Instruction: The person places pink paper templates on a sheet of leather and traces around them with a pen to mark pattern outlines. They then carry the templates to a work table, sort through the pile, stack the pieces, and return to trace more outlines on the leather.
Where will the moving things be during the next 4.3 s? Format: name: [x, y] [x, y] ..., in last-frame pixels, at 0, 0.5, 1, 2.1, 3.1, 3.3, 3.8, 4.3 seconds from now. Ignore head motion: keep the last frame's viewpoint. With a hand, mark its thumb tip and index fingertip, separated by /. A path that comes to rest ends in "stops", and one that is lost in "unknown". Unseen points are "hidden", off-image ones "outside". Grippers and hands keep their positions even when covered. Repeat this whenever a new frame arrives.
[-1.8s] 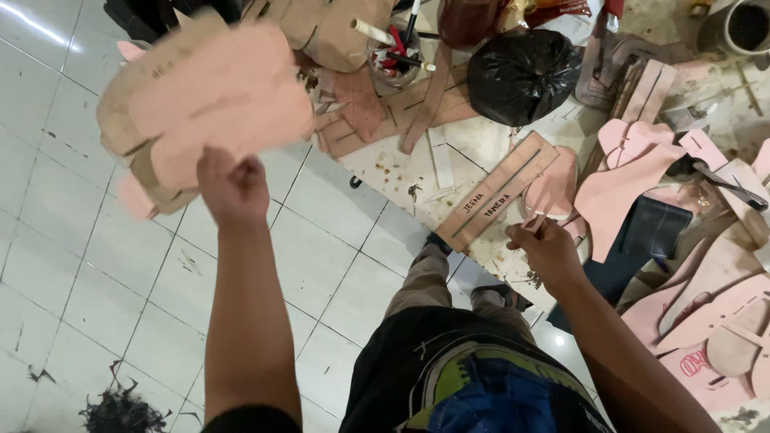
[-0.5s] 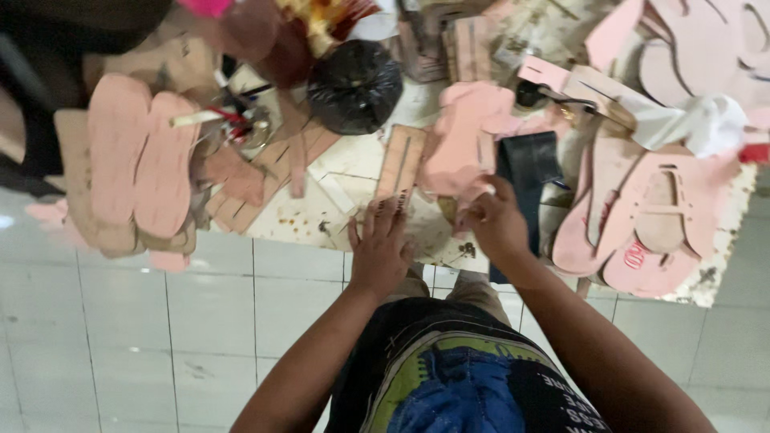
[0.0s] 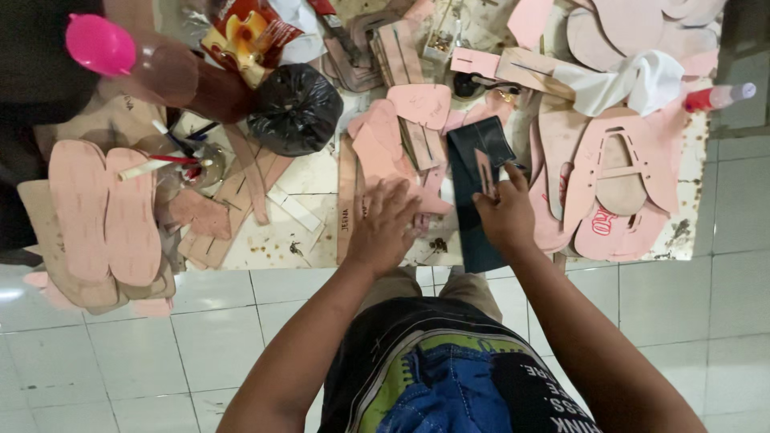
small pink slotted template: [485, 173] [481, 183] [592, 206] [637, 189] [585, 179] [541, 189] [538, 206] [541, 204]
pink three-pointed template: [391, 168] [376, 179] [393, 194] stops
pink A-shaped template: [618, 162] [618, 162] [618, 162] [647, 148] [358, 203] [334, 201] [376, 201] [376, 201]
small rounded pink template: [420, 103] [420, 103] [420, 103] [420, 103] [420, 103] [420, 103] [378, 111] [394, 99]
bundle of tan cardboard strips: [403, 72] [403, 72] [403, 72] [403, 72] [403, 72] [403, 72] [404, 91] [409, 91]
left hand: [419, 230]/[418, 197] [443, 230]/[443, 194] [561, 109]/[539, 68] [569, 169]/[559, 168] [298, 228]/[288, 219] [369, 172]/[361, 149] [384, 122]/[381, 72] [373, 111]/[372, 99]
right hand: [476, 196]/[496, 201] [479, 201]/[492, 197] [576, 229]/[579, 236] [638, 210]/[646, 206] [574, 212]/[562, 210] [533, 219]/[526, 215] [525, 234]/[518, 230] [526, 230]/[519, 227]

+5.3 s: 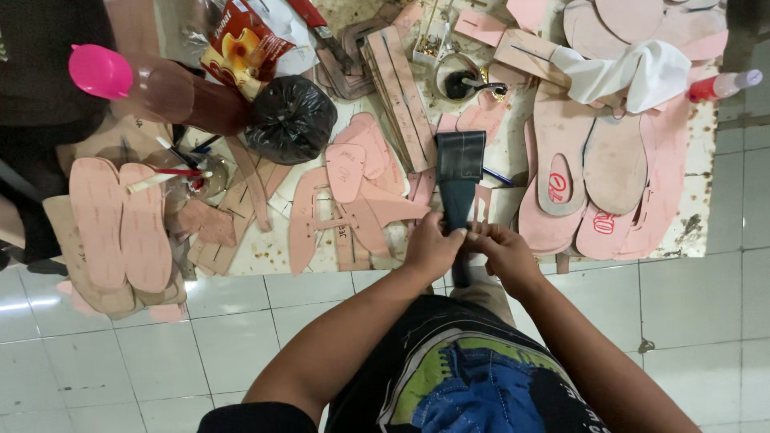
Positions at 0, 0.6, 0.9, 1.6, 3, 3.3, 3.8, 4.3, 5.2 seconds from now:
small pink slotted template: [480, 208] [509, 189] [471, 152] [457, 143] [447, 178] hidden hidden hidden hidden
dark leather strip: [458, 192] [325, 179] [299, 187] stops
bundle of tan cardboard strips: [401, 99] [401, 99] [401, 99] [392, 95] [397, 161] [407, 159] [412, 158] [451, 168] [445, 170]
bunch of grey-brown cut-out templates: [350, 63] [350, 63] [350, 63] [350, 63] [350, 63] [350, 63] [350, 63] [350, 63] [369, 78]
left hand: [461, 229]/[447, 218] [303, 220]/[288, 205] [361, 197]/[353, 177] [390, 109]/[378, 108] [396, 193]/[392, 165] [391, 199]/[390, 169] [399, 198]/[406, 182] [396, 167]/[395, 145] [391, 137]/[361, 109]
right hand: [474, 234]/[470, 239] [493, 208]/[489, 210] [463, 174]/[460, 180] [448, 163]/[443, 159] [419, 210]/[422, 202] [434, 198]/[431, 189] [439, 201]/[433, 195] [457, 213]/[456, 213] [455, 219]/[459, 208]

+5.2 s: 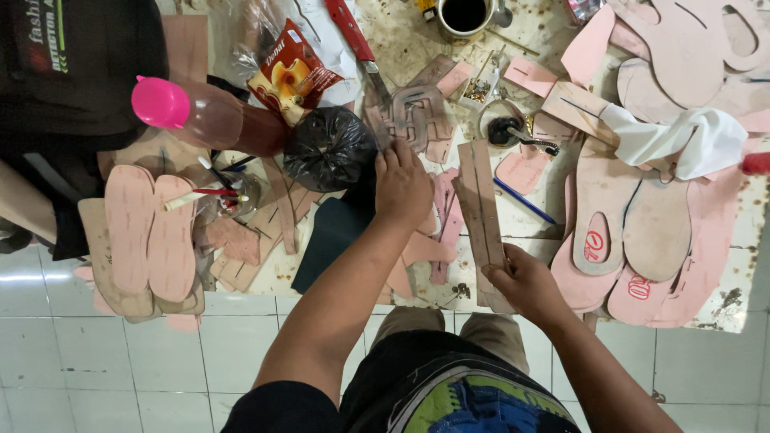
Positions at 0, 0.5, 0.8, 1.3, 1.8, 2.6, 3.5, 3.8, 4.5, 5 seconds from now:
small pink slotted template: hidden hidden hidden hidden hidden [490, 233] [510, 247] stops
bundle of tan cardboard strips: [482, 219] [476, 217] [474, 218] [480, 222] [493, 214] [429, 120] stops
bunch of grey-brown cut-out templates: [415, 118] [416, 126] [420, 114] [417, 94] [421, 95] [389, 113] [389, 113] [389, 113] hidden hidden
short pink strap template: [449, 229] [449, 229] [449, 229] [449, 229] [449, 229] [449, 229] [457, 220] [471, 218] [425, 231] [434, 237]
stack of beige and pink insole templates: [627, 231] [627, 231] [627, 231] [627, 231] [627, 231] [627, 231] [627, 231] [627, 231] [611, 235] [609, 232]
left hand: [429, 177]/[402, 146] [426, 188]/[409, 154] [427, 172]/[411, 139] [408, 124]/[410, 101] [426, 131]/[422, 123] [404, 277]/[398, 245] [423, 276]/[434, 247] [425, 274]/[430, 247] [410, 250]/[391, 227] [553, 259]/[531, 235]
right hand: [488, 270]/[492, 256] [483, 265]/[488, 250] [480, 264]/[485, 247] [488, 275]/[494, 260] [492, 268]/[502, 250] [479, 259]/[500, 232] [449, 243]/[445, 257] [467, 240]/[461, 240] [609, 285]/[630, 276] [667, 277]/[675, 281]

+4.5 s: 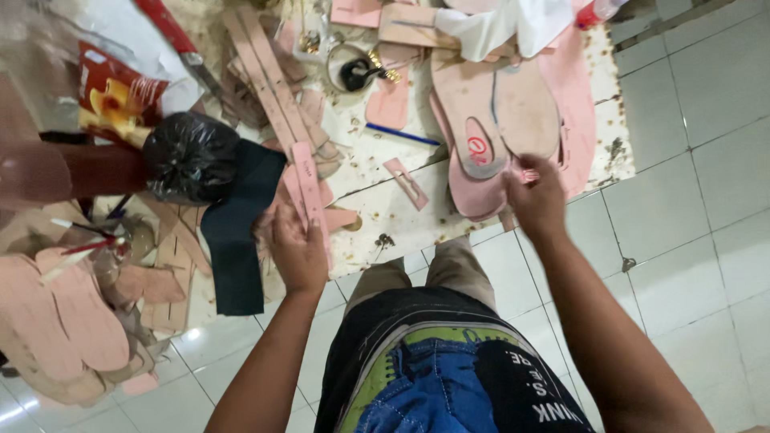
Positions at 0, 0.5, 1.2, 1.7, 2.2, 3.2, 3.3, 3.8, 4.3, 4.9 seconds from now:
stack of beige and pink insole templates: [496, 130] [497, 127] [483, 154] [470, 196] [412, 199] [237, 274] [244, 257] [272, 220] [397, 195] [319, 213]
long pink strap template: hidden hidden [479, 78] [469, 92] outside [297, 201] [377, 124] stops
pair of dark brown insole templates: hidden hidden hidden [501, 136] [501, 136] [501, 136] [501, 136] [501, 136] [496, 157] [405, 281]
left hand: [313, 217]/[286, 203] [452, 173]/[428, 159] [451, 180]/[430, 175] [437, 220]/[441, 202] [390, 266]/[389, 235] [237, 339]/[261, 328] [240, 325]/[262, 312] [262, 281]/[287, 282] [369, 238]/[382, 225] [302, 266]/[296, 235]
right hand: [507, 176]/[524, 160] [554, 148]/[564, 148] [544, 193]/[540, 200] [526, 175]/[542, 136] [649, 57]/[642, 56] [388, 252]/[374, 240] [386, 265]/[361, 250] [505, 168]/[532, 135] [528, 169]/[533, 165] [560, 151]/[619, 108]

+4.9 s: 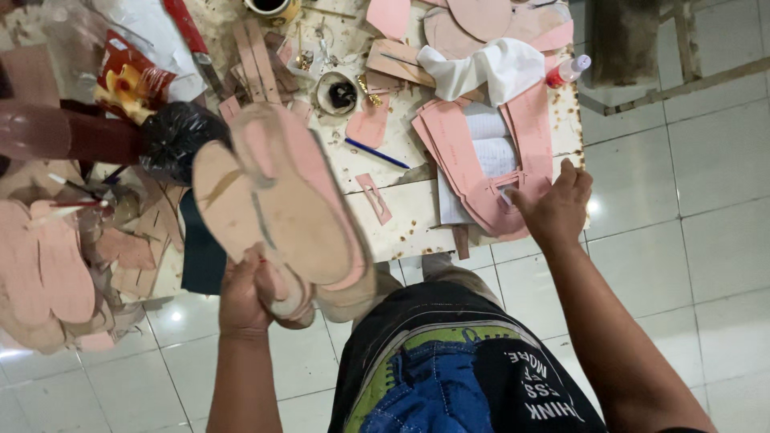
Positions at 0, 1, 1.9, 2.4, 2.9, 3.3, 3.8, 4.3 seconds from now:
stack of beige and pink insole templates: [279, 210] [174, 275] [103, 286] [28, 284] [58, 290] stops
long pink strap template: [231, 111] [99, 198] [483, 161] [473, 160] [484, 165] [473, 188] [548, 215] [546, 175]
pair of dark brown insole templates: [346, 286] [273, 295] [201, 255] [106, 270] [119, 269] stops
pink U-shaped templates with white paper: [487, 162] [487, 162] [487, 162] [487, 162] [487, 162] [459, 184] [407, 197] [408, 175]
left hand: [250, 253]/[253, 226] [161, 326]/[177, 313] [118, 340]/[126, 328] [33, 316]/[43, 306] [303, 239]/[307, 233] [418, 171]/[421, 170] [325, 212]/[338, 194] [361, 198]/[347, 179]
right hand: [515, 193]/[569, 163] [342, 233]/[347, 226] [529, 202]/[556, 222] [519, 209]/[544, 224] [529, 201]/[547, 207] [487, 227]/[489, 224] [383, 275]/[384, 255] [437, 245]/[449, 248]

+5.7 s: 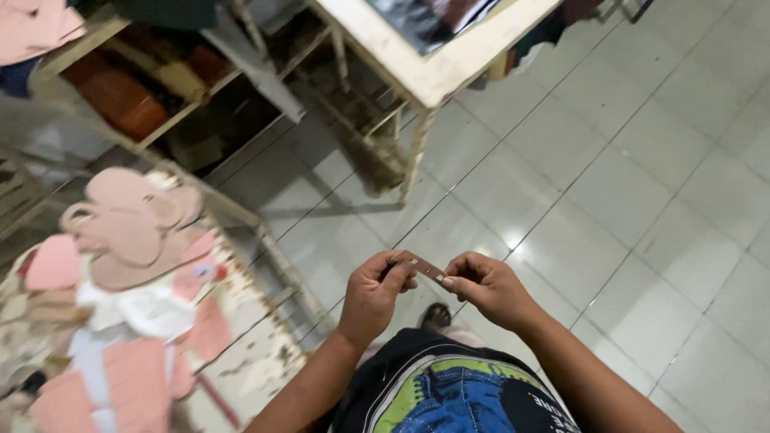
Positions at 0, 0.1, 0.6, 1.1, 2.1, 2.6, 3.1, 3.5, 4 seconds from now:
small pink two-hole template: [427, 271] [478, 239] [570, 68] outside outside stops
left hand: [406, 265]/[415, 261] [453, 237]/[463, 235] [534, 58]/[531, 46] outside outside outside stops
right hand: [446, 282]/[447, 279] [488, 255]/[485, 254] [580, 92]/[574, 96] outside/[579, 3] outside outside outside outside outside

